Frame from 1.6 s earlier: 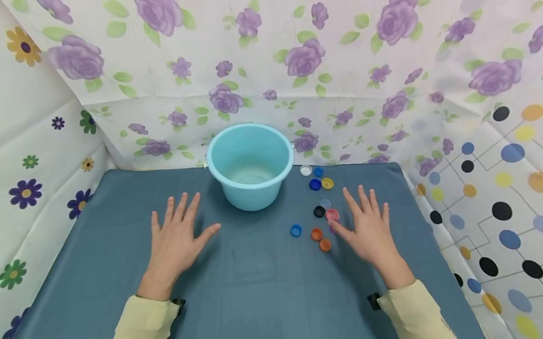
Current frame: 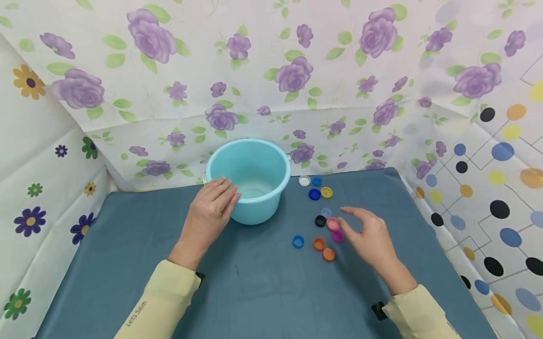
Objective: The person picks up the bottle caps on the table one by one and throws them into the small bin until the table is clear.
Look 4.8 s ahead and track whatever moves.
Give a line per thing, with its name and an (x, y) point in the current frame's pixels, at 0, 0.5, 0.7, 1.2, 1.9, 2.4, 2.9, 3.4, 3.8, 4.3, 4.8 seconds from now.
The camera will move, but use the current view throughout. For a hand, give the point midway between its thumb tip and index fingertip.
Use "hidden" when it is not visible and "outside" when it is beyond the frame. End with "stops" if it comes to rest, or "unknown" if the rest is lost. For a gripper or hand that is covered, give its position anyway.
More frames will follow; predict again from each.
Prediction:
right hand: (333, 213) (336, 212) (339, 210) (342, 207) (334, 229) (333, 234) (334, 233) (333, 233) (333, 233) (335, 232) (334, 228)

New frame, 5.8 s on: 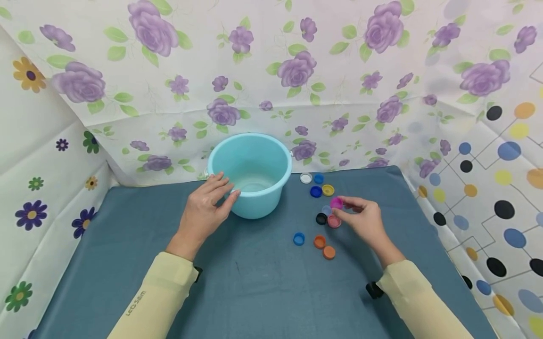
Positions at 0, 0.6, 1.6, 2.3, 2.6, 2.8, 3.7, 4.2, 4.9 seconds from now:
magenta bottle cap: (338, 202) (332, 182) (296, 151) (261, 150) (252, 153) (252, 154) (240, 190) hidden hidden
right hand: (330, 203) (326, 183) (291, 154) (256, 154) (248, 157) (248, 158) (248, 159) (248, 158) (288, 152)

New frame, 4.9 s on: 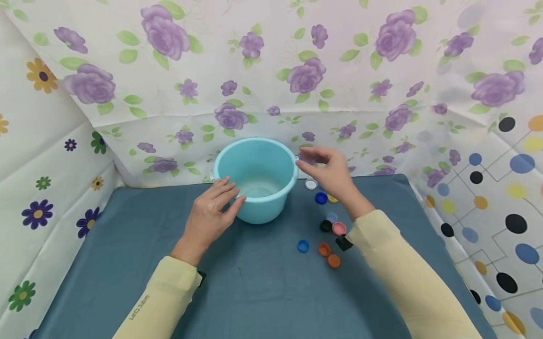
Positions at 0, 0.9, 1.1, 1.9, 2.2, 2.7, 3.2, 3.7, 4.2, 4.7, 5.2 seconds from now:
light pink bottle cap: (339, 228) (339, 228) (339, 228) (339, 228) (338, 229) (339, 228) (339, 227) (340, 223) (339, 215) (333, 193) (326, 172)
right hand: (295, 157) (340, 209) (339, 215) (337, 226) (334, 226) (333, 227) (333, 226) (335, 223) (333, 214) (328, 194) (320, 175)

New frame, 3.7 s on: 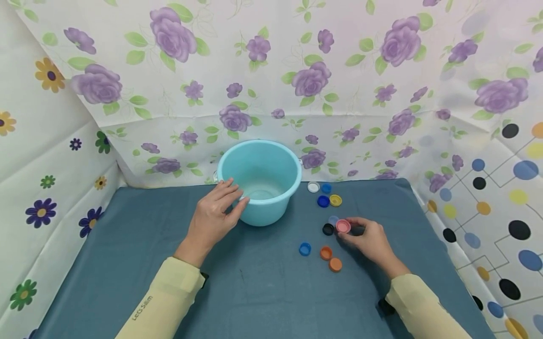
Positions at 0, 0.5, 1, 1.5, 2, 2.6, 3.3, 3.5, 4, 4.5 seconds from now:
light pink bottle cap: (343, 226) (341, 218) (336, 196) (330, 175) (316, 166) (287, 155) (265, 160) (264, 161) (268, 195) (268, 195)
right hand: (337, 226) (335, 218) (331, 197) (324, 177) (310, 168) (282, 158) (261, 162) stops

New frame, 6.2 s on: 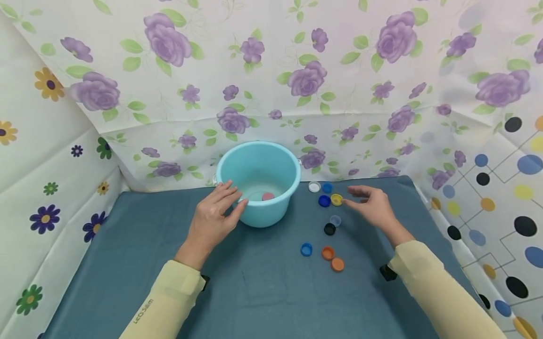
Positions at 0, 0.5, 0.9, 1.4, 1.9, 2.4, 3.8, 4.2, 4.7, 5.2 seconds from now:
translucent pale blue bottle cap: (335, 220) (335, 220) (335, 220) (335, 220) (335, 220) (335, 220) (335, 213) (335, 199) (330, 185) (323, 175)
right hand: (339, 194) (337, 210) (334, 216) (331, 218) (331, 220) (331, 219) (331, 213) (330, 200) (325, 187) (318, 178)

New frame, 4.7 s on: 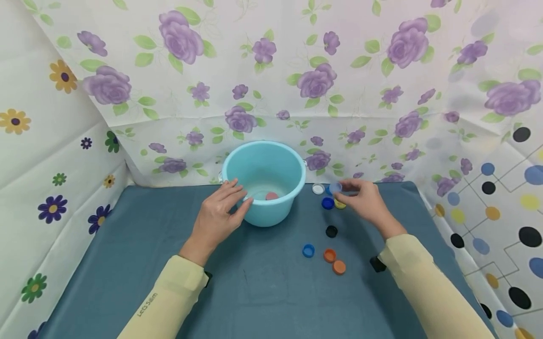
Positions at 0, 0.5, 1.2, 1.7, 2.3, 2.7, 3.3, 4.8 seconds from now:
translucent pale blue bottle cap: (335, 187) (329, 177) (305, 165) (282, 162) (265, 166) (266, 167) (258, 188) (258, 188)
right hand: (330, 189) (324, 179) (300, 168) (279, 165) (263, 168) (264, 169) (263, 169) (304, 175)

